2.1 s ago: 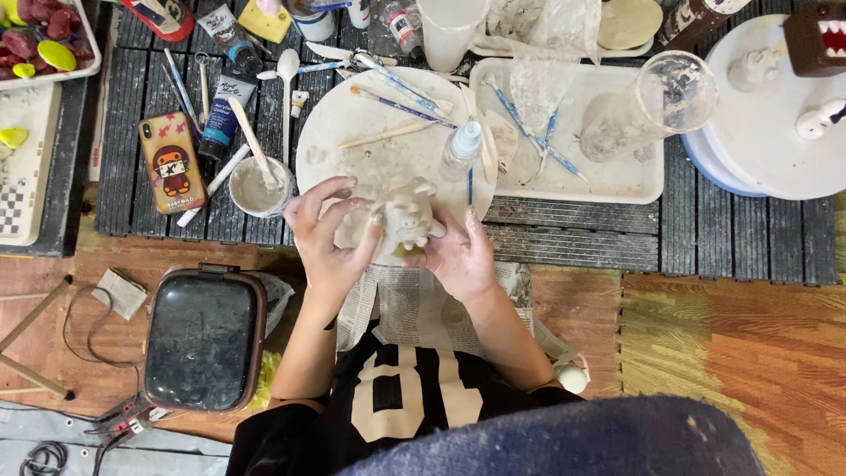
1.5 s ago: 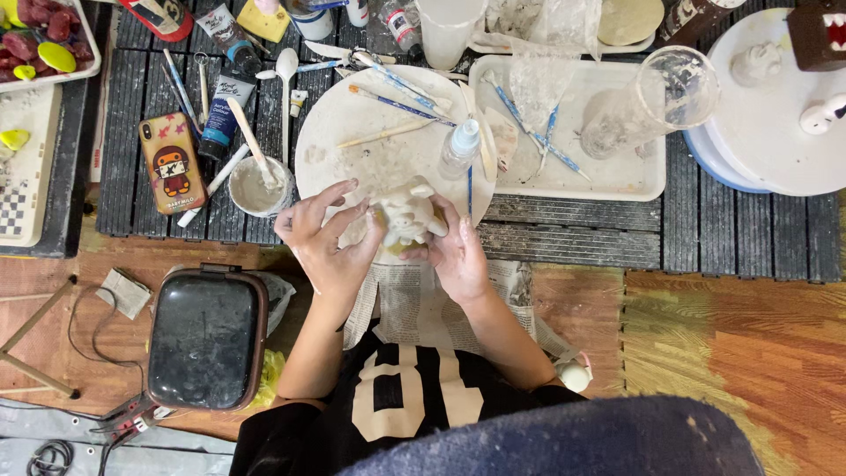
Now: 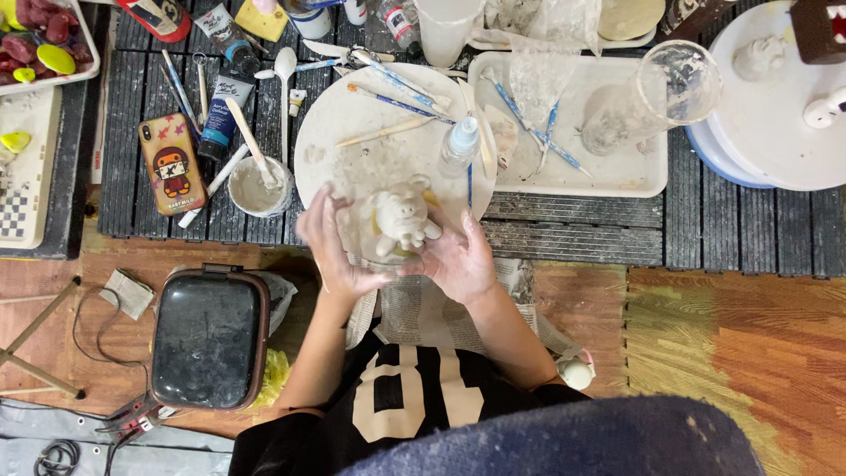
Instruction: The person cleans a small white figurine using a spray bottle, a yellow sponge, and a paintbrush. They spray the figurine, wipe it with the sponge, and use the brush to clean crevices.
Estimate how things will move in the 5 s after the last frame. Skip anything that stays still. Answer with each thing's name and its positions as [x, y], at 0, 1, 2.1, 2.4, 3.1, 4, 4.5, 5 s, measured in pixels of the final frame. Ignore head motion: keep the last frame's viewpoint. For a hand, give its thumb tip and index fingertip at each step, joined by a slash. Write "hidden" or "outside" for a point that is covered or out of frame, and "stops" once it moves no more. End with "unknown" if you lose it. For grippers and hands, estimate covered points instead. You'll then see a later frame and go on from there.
white clay pig figurine: [400, 219] [369, 219] [373, 216] [373, 218] [371, 216] [368, 215] [363, 218] [364, 222]
small clear spray bottle: [459, 147] [459, 147] [431, 204] [420, 222] [402, 257] [430, 143] [424, 145] [424, 145]
thin blue paintbrush: [469, 188] [469, 188] [469, 188] [469, 188] [469, 188] [469, 188] [464, 193] [448, 213]
left hand: [400, 274]/[330, 198] [395, 244]/[361, 190] [388, 227]/[350, 186] [392, 228]/[353, 189] [391, 227]/[352, 188] [388, 228]/[349, 185] [385, 230]/[344, 187] [389, 233]/[351, 190]
right hand: [469, 210]/[414, 197] [437, 219]/[386, 205] [428, 223]/[427, 174] [413, 237]/[396, 192] [401, 277]/[378, 237] [449, 173]/[474, 121] [480, 211]/[459, 203] [464, 214]/[471, 205]

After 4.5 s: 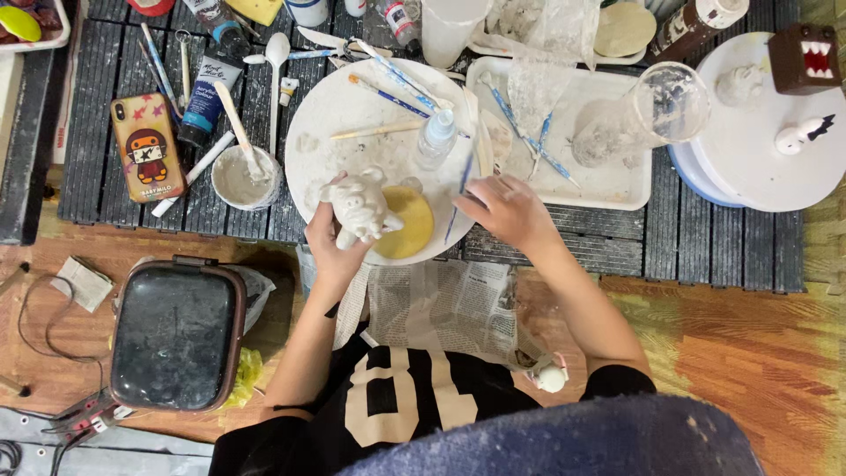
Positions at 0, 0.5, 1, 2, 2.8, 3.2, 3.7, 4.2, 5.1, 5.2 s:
white clay pig figurine: [360, 208] [361, 212] [361, 212] [363, 208] [377, 215] [379, 215] stops
thin blue paintbrush: [461, 189] [450, 205] [441, 214] [465, 209] [385, 178] [384, 186] [395, 178] [373, 175] [392, 119] [391, 127]
left hand: [381, 221]/[342, 175] [386, 225]/[349, 179] [387, 225]/[348, 177] [382, 224]/[346, 177] [390, 226]/[365, 187] stops
right hand: [475, 208]/[456, 199] [464, 208]/[471, 200] [448, 220]/[458, 215] [476, 210]/[482, 204] [382, 185]/[385, 175] [382, 190]/[385, 182] [391, 174]/[397, 171] [372, 180]/[374, 177] [393, 118]/[393, 118] [387, 133]/[385, 134]

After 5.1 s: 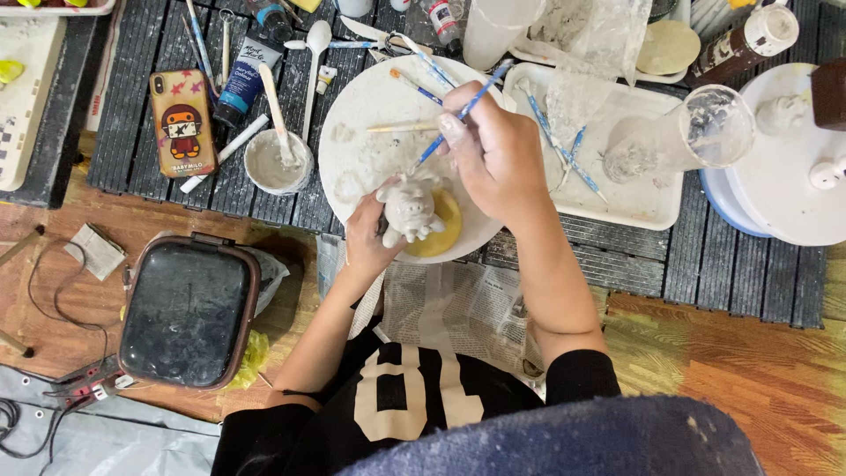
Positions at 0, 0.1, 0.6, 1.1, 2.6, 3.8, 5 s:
white clay pig figurine: [410, 210] [411, 210] [411, 214] [407, 215] [391, 205] [395, 209] [398, 209]
thin blue paintbrush: [457, 118] [457, 125] [440, 158] [421, 160] [458, 187] [451, 169] [451, 169]
right hand: [448, 117]/[448, 117] [440, 130]/[438, 131] [416, 163]/[416, 164] [407, 163]/[414, 161] [486, 230]/[459, 207] [426, 213]/[431, 158] [443, 221]/[434, 198]

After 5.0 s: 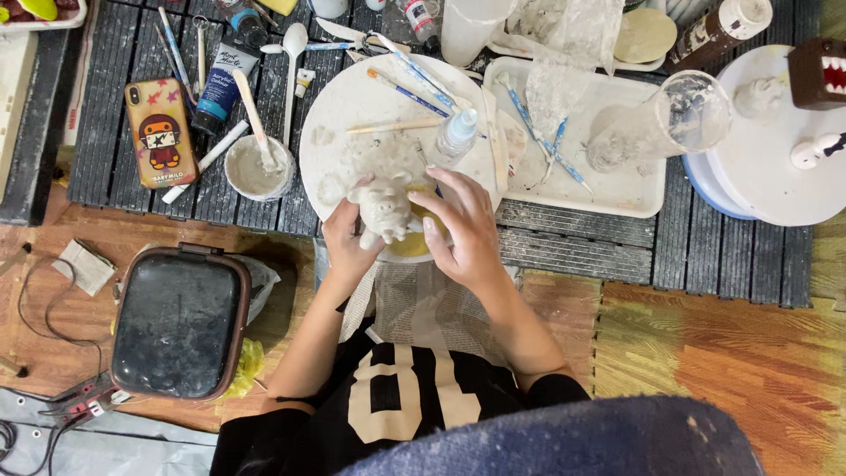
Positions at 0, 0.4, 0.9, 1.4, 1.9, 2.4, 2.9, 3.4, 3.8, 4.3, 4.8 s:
white clay pig figurine: [385, 210] [386, 214] [385, 213] [388, 214] [389, 216] [402, 218] [410, 224] [451, 207] [453, 209] [466, 201] [459, 201]
left hand: [397, 220]/[378, 187] [397, 223]/[377, 188] [396, 222]/[375, 187] [396, 226]/[379, 192] [394, 229]/[379, 192] [405, 229]/[390, 188] [428, 254]/[419, 194] [428, 258]/[382, 205] [412, 238]/[405, 228] [432, 252]/[418, 220] [440, 246]/[433, 245]
right hand: [429, 220]/[418, 197] [428, 217]/[403, 196] [428, 218]/[403, 196] [423, 206]/[412, 189] [411, 206]/[416, 186] [445, 212]/[418, 187] [446, 227]/[396, 199] [460, 236]/[461, 183] [437, 237]/[484, 191] [464, 227]/[483, 188] [460, 225]/[472, 185]

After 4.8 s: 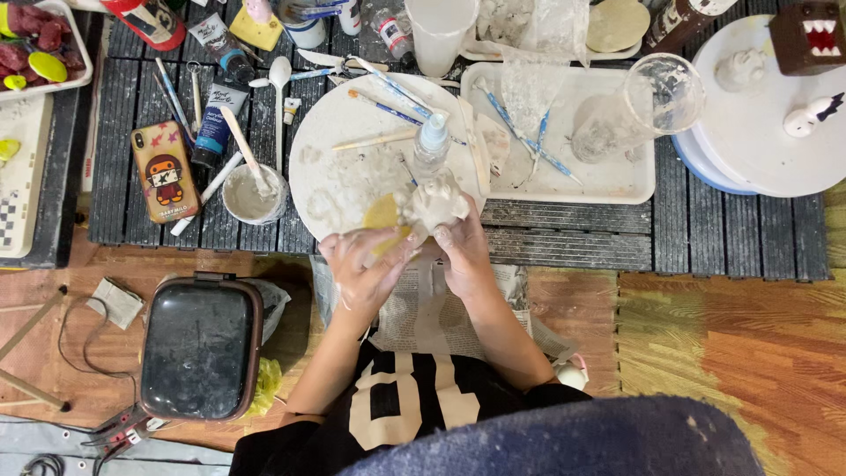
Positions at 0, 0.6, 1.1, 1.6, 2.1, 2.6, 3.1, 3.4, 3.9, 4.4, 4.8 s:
white clay pig figurine: [434, 205] [430, 213] [425, 219] [424, 219] [431, 217] [422, 218] [401, 220] [371, 214] [361, 217] [370, 221] [377, 225]
left hand: [415, 251]/[405, 251] [413, 260]/[396, 214] [426, 245]/[400, 166] [423, 250]/[402, 168] [398, 238]/[387, 187] [413, 250]/[399, 187] [396, 243]/[391, 182] [342, 217]/[380, 193] [350, 221]/[369, 194] [355, 220]/[378, 201] [347, 225]/[392, 213]
right hand: [436, 229]/[446, 188] [426, 237]/[449, 194] [419, 252]/[447, 202] [417, 253]/[443, 206] [425, 242]/[447, 199] [424, 242]/[435, 200] [405, 243]/[430, 201] [425, 235]/[422, 209] [376, 262]/[390, 212] [395, 224]/[388, 208] [392, 244]/[410, 214]

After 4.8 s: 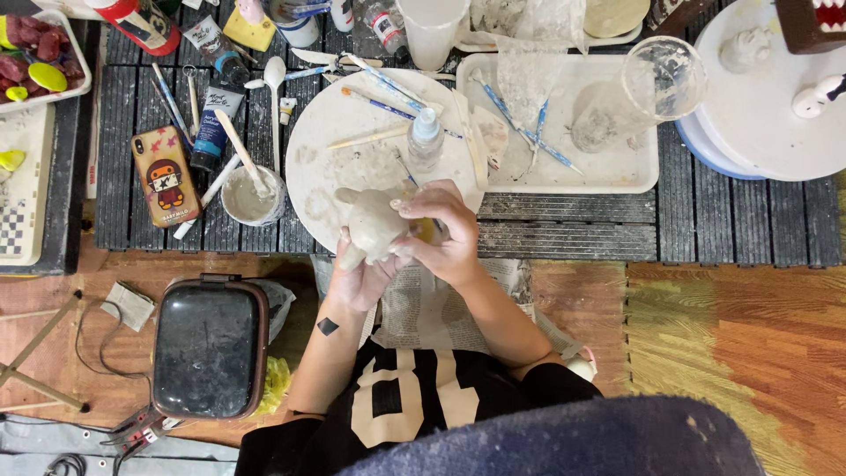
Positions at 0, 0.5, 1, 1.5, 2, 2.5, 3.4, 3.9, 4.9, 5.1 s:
white clay pig figurine: [373, 223] [389, 230] [387, 238] [386, 246] [302, 229] [323, 200] [339, 213] stops
round yellow sponge: [415, 229] [415, 229] [415, 229] [415, 229] [415, 229] [415, 229] [382, 226] [432, 214] [405, 248] [420, 260]
left hand: [344, 224]/[390, 211] [366, 243]/[398, 216] [361, 257]/[388, 202] [377, 274]/[360, 188] [318, 258]/[251, 193] [334, 229]/[271, 142] [358, 241]/[306, 175] [349, 247]/[284, 208] [408, 262]/[417, 243] [416, 267]/[433, 257]
right hand: [388, 243]/[404, 212] [393, 253]/[417, 213] [392, 275]/[415, 220] [429, 227]/[424, 199] [339, 267]/[334, 204] [366, 227]/[341, 175] [399, 239]/[417, 179] [455, 221]/[462, 202] [453, 302]/[444, 221] [427, 292]/[431, 208]

